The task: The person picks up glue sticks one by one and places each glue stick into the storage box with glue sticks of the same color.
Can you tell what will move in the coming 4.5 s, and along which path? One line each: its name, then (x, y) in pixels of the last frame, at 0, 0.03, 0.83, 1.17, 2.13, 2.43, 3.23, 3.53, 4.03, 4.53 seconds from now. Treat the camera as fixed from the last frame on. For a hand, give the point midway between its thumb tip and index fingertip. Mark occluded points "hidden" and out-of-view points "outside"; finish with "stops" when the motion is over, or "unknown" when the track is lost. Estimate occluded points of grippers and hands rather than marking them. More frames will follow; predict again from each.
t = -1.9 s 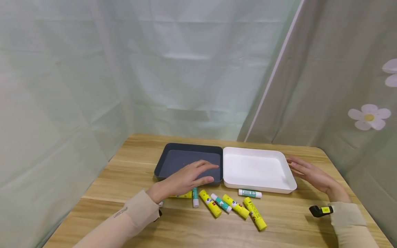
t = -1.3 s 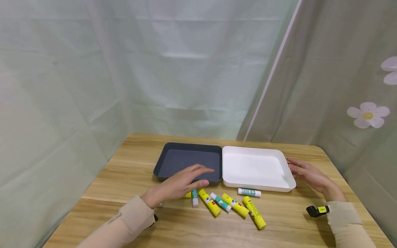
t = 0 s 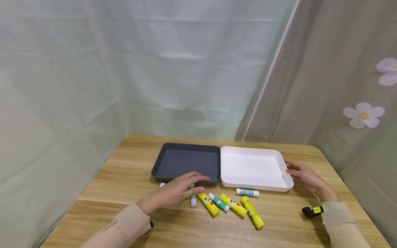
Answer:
yellow glue stick: (208, 204) (208, 204) (208, 204) (208, 204) (210, 205) (210, 205) (214, 194) (213, 188) (210, 178) (208, 168)
left hand: (201, 185) (201, 186) (204, 199) (205, 203) (203, 207) (203, 208) (208, 195) (208, 191) (207, 179) (205, 168)

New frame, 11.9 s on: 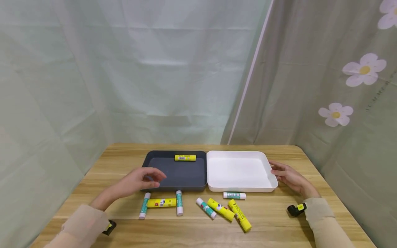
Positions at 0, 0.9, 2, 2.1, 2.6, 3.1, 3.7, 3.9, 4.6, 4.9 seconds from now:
yellow glue stick: (162, 203) (162, 203) (162, 203) (162, 203) (162, 203) (163, 202) (163, 202) (163, 199) (172, 176) (177, 169)
left hand: (155, 182) (159, 196) (161, 201) (161, 201) (161, 203) (162, 203) (161, 203) (161, 200) (168, 177) (173, 170)

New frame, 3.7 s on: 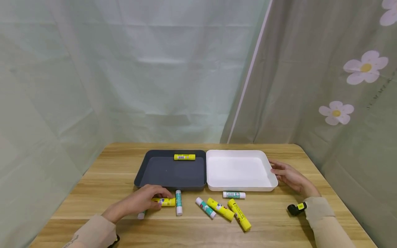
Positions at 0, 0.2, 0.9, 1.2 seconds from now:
yellow glue stick: (162, 202) (162, 199) (171, 176) (176, 169)
left hand: (160, 203) (160, 200) (168, 177) (172, 170)

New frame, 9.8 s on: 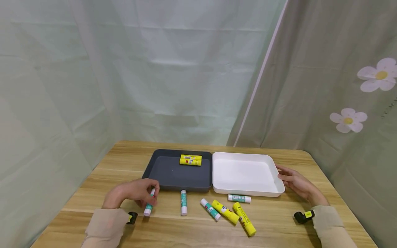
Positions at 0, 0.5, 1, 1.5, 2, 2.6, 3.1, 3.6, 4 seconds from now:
green and white glue stick: (150, 203) (152, 196) (155, 188) (160, 181) (163, 175) (166, 171) (181, 164) (190, 162) (196, 160)
left hand: (149, 202) (152, 196) (154, 188) (156, 185) (159, 177) (161, 172) (176, 166) (186, 163) (192, 161)

